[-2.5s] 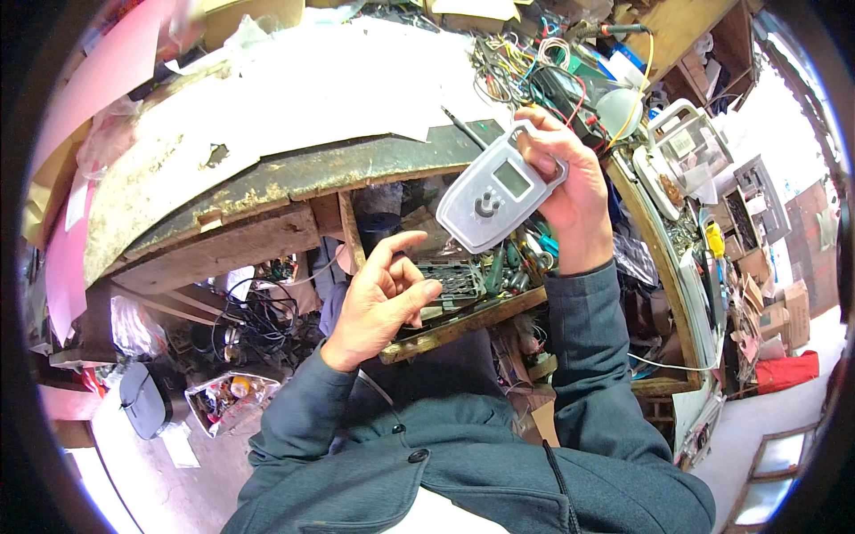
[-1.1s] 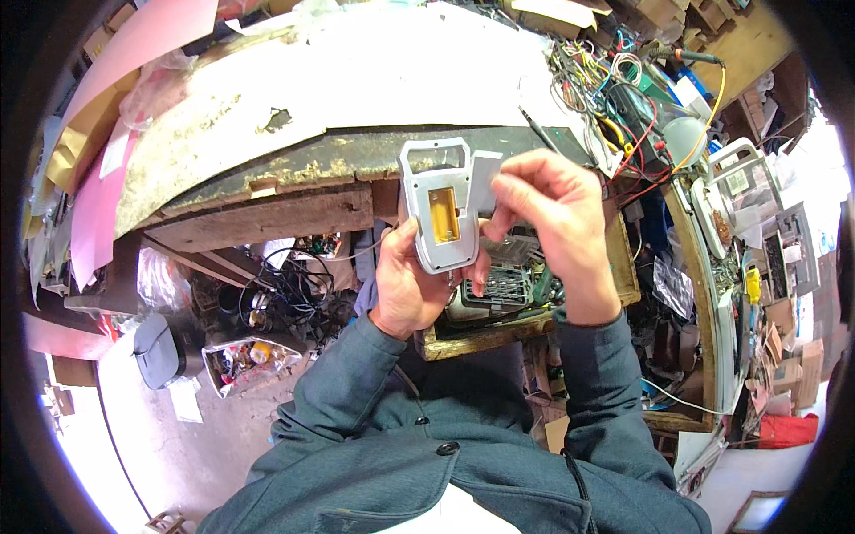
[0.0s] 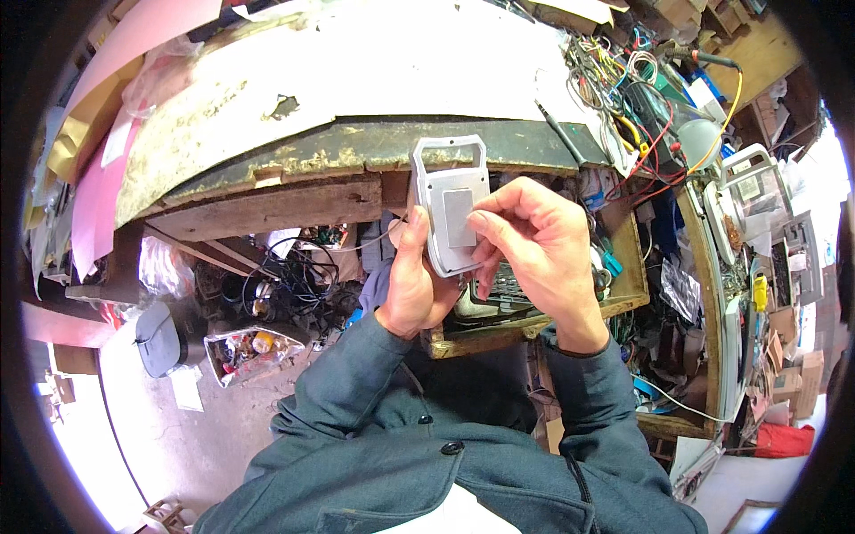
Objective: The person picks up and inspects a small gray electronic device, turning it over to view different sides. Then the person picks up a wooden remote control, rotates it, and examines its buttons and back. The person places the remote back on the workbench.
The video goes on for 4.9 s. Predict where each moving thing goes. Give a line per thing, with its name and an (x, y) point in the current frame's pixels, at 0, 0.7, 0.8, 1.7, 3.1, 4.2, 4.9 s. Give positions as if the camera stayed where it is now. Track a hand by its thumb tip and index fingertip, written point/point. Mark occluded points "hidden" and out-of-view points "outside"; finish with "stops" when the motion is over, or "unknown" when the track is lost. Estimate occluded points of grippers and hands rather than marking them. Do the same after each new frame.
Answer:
gray digital hanging scale: (453, 206) (462, 215) (454, 217) (451, 213) (470, 223) (491, 224) (489, 215)
gray plastic battery cover: (460, 218) (466, 228) (457, 230) (454, 223) (470, 236) (492, 235) (490, 225)
left hand: (401, 206)/(479, 201) (407, 213)/(480, 205) (406, 217)/(484, 213) (417, 232)/(461, 220) (474, 252)/(476, 221) (497, 263)/(494, 225) (497, 254)/(494, 216)
right hand: (476, 223)/(479, 222) (478, 231)/(493, 202) (476, 231)/(491, 199) (473, 229)/(475, 184) (489, 219)/(488, 206) (512, 244)/(500, 199) (511, 234)/(497, 203)

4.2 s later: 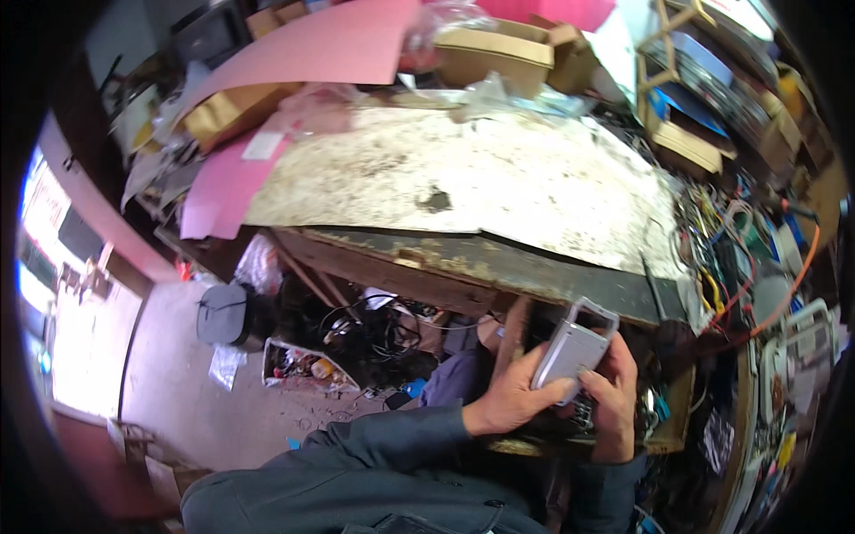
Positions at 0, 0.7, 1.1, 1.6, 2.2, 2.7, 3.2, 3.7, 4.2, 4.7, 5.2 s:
gray digital hanging scale: (574, 351) (575, 343) (575, 338) (598, 341) (606, 358) (601, 357) (597, 352) (592, 345) (576, 335) (598, 339) (602, 335)
left hand: (568, 384)/(576, 351) (570, 377)/(578, 344) (576, 376)/(580, 341) (581, 384)/(592, 327) (585, 407)/(600, 341) (583, 408)/(589, 340) (583, 404)/(585, 337) (581, 395)/(585, 337) (569, 388)/(571, 332) (566, 368)/(573, 330) (571, 360)/(579, 331)
right hand: (586, 373)/(588, 332) (588, 364)/(584, 334) (590, 352)/(608, 335) (597, 365)/(601, 358) (604, 364)/(605, 355) (599, 378)/(603, 370) (598, 384)/(600, 368) (587, 391)/(597, 363) (551, 396)/(587, 352) (598, 390)/(599, 361) (599, 385)/(598, 357)

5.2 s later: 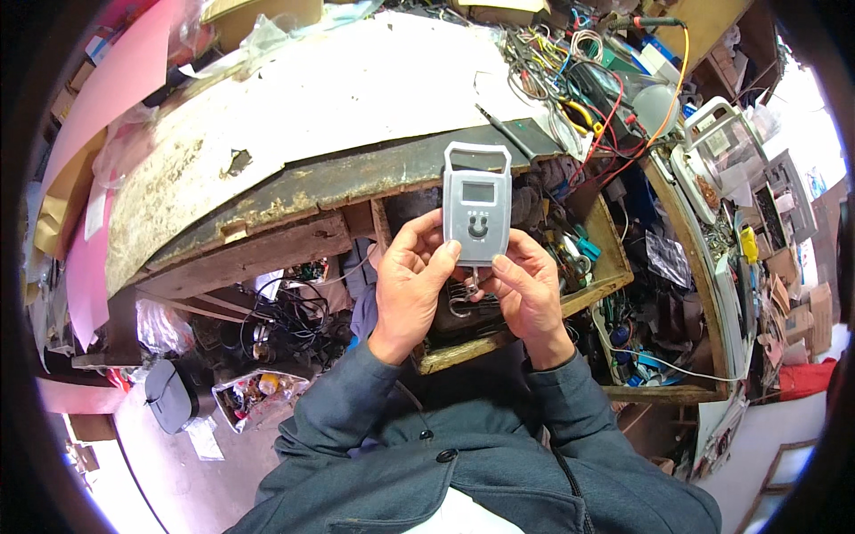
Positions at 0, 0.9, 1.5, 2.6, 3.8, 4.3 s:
gray digital hanging scale: (477, 206) (475, 206) (535, 203) (552, 232) (555, 230) (536, 231)
left hand: (455, 247)/(451, 213) (459, 253)/(446, 213) (490, 282)/(477, 222) (487, 290)/(493, 260) (470, 276)/(483, 256) (486, 279)/(496, 280)
right hand: (501, 258)/(486, 230) (500, 254)/(486, 234) (518, 256)/(511, 221) (547, 247)/(543, 211) (568, 243)/(549, 206) (546, 250)/(530, 214)

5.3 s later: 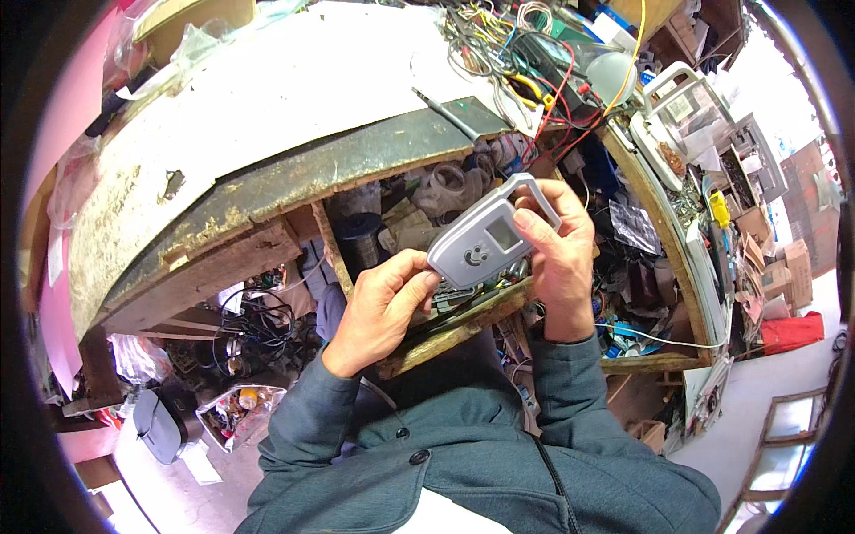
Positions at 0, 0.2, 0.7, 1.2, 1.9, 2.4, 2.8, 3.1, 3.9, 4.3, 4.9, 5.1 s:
gray digital hanging scale: (489, 236) (491, 247) (542, 238) (548, 238) (461, 248) (445, 239) (439, 232) (441, 228) stops
left hand: (435, 278)/(442, 273) (432, 278)/(438, 274) (436, 276)/(442, 270) (441, 279)/(445, 280) (443, 291)/(433, 241) (445, 293)/(418, 225) (447, 282)/(415, 227) (453, 286)/(422, 224) (446, 293)/(426, 240) (444, 289)/(431, 252) (441, 286)/(437, 269) (442, 289)/(436, 272)
right hand: (519, 214)/(523, 194) (525, 224)/(531, 208) (588, 185)/(589, 185) (601, 186)/(606, 159) (490, 183)/(479, 166) (509, 212)/(485, 165) (467, 247)/(476, 176) (469, 236)/(479, 184) (481, 224)/(480, 191) (482, 221)/(471, 209) (454, 261)/(440, 217) (451, 262)/(440, 214)

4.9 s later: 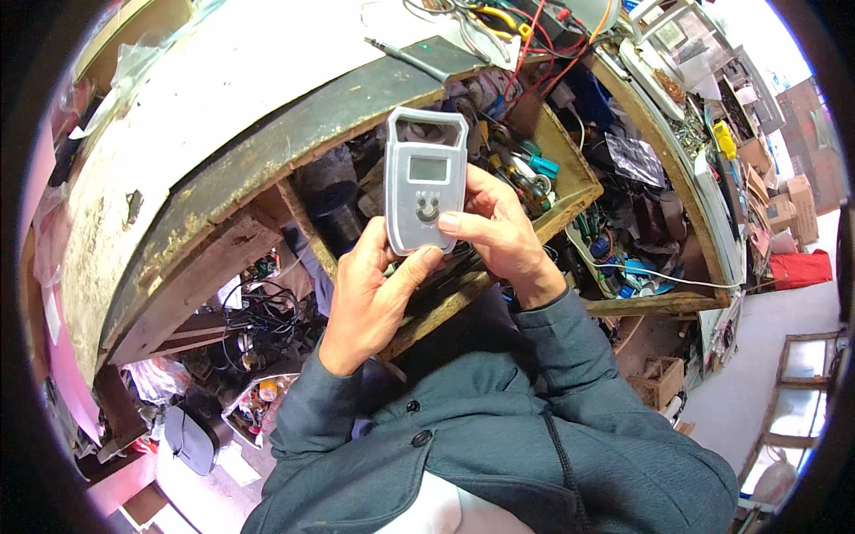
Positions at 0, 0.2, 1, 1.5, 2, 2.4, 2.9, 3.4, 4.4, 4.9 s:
gray digital hanging scale: (426, 183) (429, 184) (382, 184) (379, 184) (387, 187) (388, 186) (382, 186) (372, 208) (510, 191) (596, 299)
left hand: (435, 250)/(427, 231) (436, 253)/(428, 234) (418, 256)/(405, 219) (419, 258)/(405, 219) (421, 260)/(409, 220) (422, 259)/(413, 220) (410, 248)/(402, 214) (389, 254)/(383, 220) (415, 257)/(418, 230) (426, 277)/(430, 259)
right hand: (444, 221)/(423, 173) (440, 222)/(422, 169) (420, 237)/(406, 173) (420, 240)/(407, 174) (429, 236)/(414, 176) (425, 241)/(412, 175) (419, 244)/(405, 179) (416, 288)/(391, 207) (552, 252)/(524, 194) (583, 328)/(559, 316)

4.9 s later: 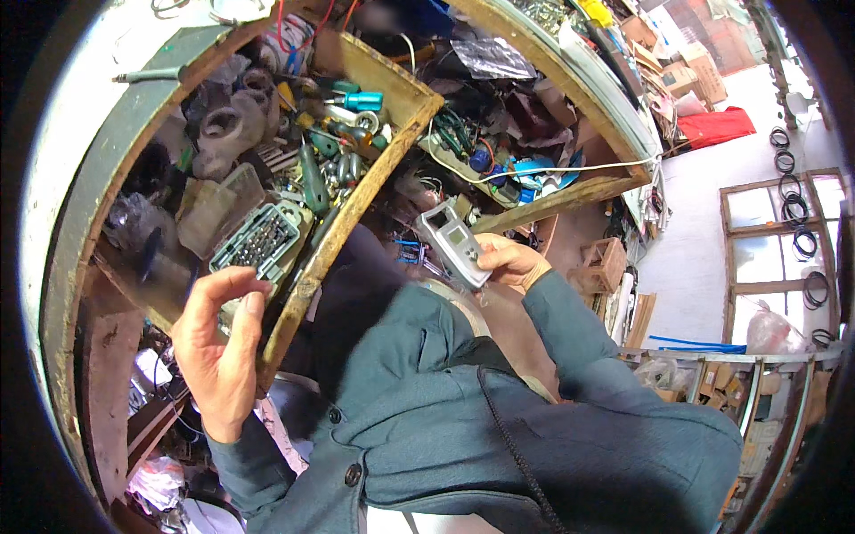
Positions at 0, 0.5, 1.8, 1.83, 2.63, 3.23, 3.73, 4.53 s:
gray digital hanging scale: (453, 244) (463, 236) (452, 187) (449, 187) (447, 199) stops
left hand: (254, 298)/(250, 275) (311, 325)/(295, 273) (323, 280)/(313, 236) (323, 283)/(314, 237) (322, 281)/(309, 226) (312, 320)/(289, 257) (308, 326)/(287, 282) (305, 323)/(286, 283)
right hand: (480, 259)/(452, 254) (465, 243)/(465, 249) (460, 218)/(465, 210) (458, 218)/(465, 210) (404, 271)/(401, 264) (406, 274)/(406, 262) (405, 273)/(406, 264) (416, 264)/(417, 259)

